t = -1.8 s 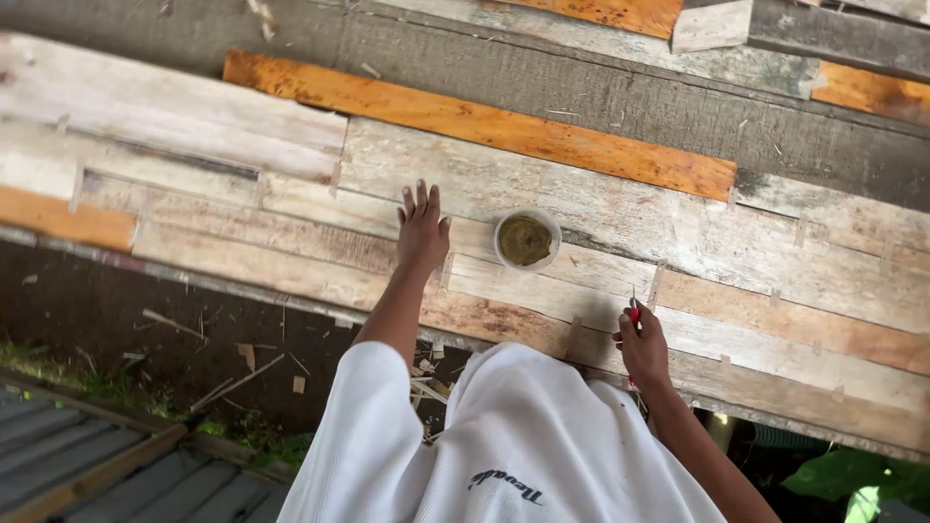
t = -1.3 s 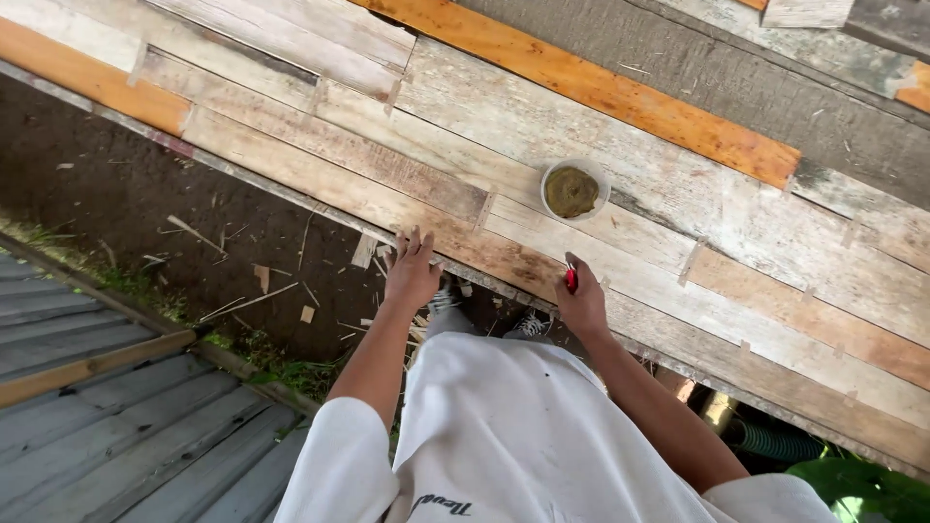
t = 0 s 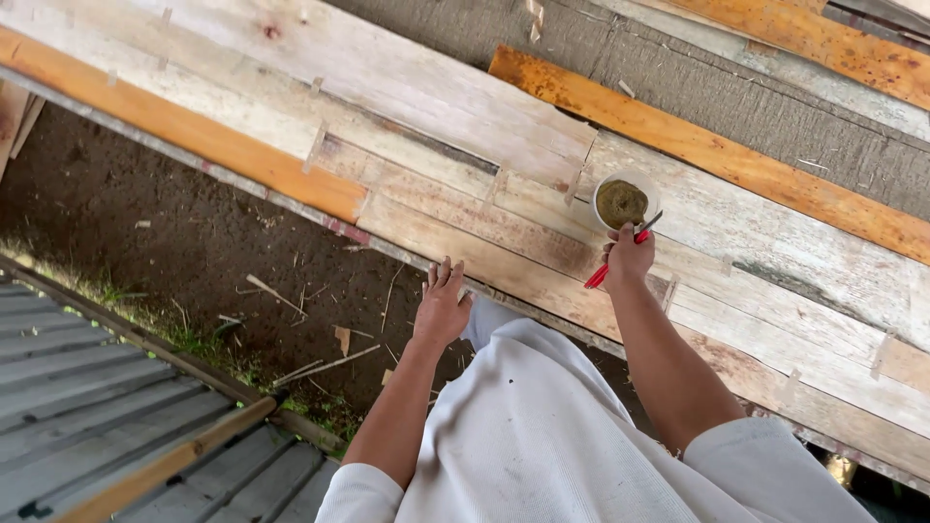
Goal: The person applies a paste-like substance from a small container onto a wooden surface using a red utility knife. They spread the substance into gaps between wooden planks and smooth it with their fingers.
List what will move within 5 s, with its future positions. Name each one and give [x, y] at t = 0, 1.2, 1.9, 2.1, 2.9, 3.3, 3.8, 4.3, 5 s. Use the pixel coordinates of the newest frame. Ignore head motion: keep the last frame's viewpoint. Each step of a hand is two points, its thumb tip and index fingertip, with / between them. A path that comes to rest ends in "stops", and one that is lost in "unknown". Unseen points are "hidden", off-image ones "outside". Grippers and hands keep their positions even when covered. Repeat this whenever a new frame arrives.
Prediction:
red utility knife: [622, 251] [577, 226] [570, 216] [570, 216] [570, 216] [570, 216] [570, 216] [536, 192] [467, 124]
left hand: [469, 295]/[460, 263] [488, 110]/[486, 67] [476, 117]/[485, 71] [476, 117]/[484, 71] [477, 95]/[486, 75] [474, 96]/[488, 74] [474, 103]/[483, 75] [473, 94]/[481, 65] [473, 98]/[479, 63]
right hand: [631, 225]/[634, 226] [529, 193]/[548, 162] [504, 107]/[523, 88] [514, 111]/[537, 87] [523, 117]/[548, 85] [522, 118]/[549, 86] [525, 186]/[546, 157] [531, 194]/[535, 191] [474, 82]/[479, 92]

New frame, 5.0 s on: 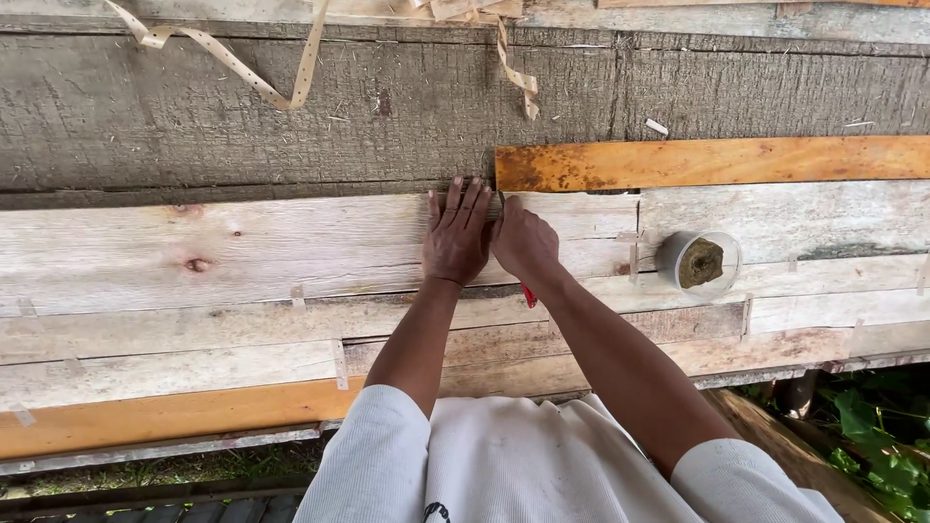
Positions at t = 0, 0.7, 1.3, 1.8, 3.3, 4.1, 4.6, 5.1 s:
red utility knife: [526, 288] [515, 288] [510, 289] [511, 283] [601, 207] [639, 200] [716, 203] [536, 188]
right hand: [500, 220]/[506, 223] [494, 218]/[500, 221] [492, 222]/[498, 224] [493, 217]/[497, 215] [532, 203]/[527, 201] [570, 202]/[563, 196] [628, 203]/[626, 192] [539, 203]/[546, 191]

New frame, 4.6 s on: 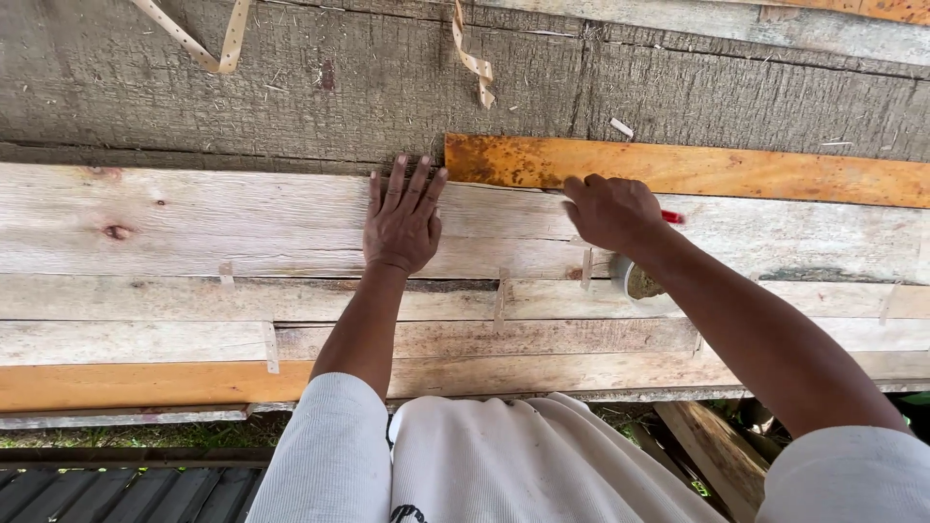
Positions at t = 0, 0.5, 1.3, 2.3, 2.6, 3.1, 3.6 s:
red utility knife: [663, 215] [483, 182] hidden hidden [555, 229] [550, 213] [563, 210]
right hand: [575, 207]/[576, 195] [488, 199]/[494, 186] [494, 180]/[492, 133] [472, 214]/[478, 205] [478, 206]/[483, 199] [475, 196]/[476, 194] [489, 195]/[486, 187]

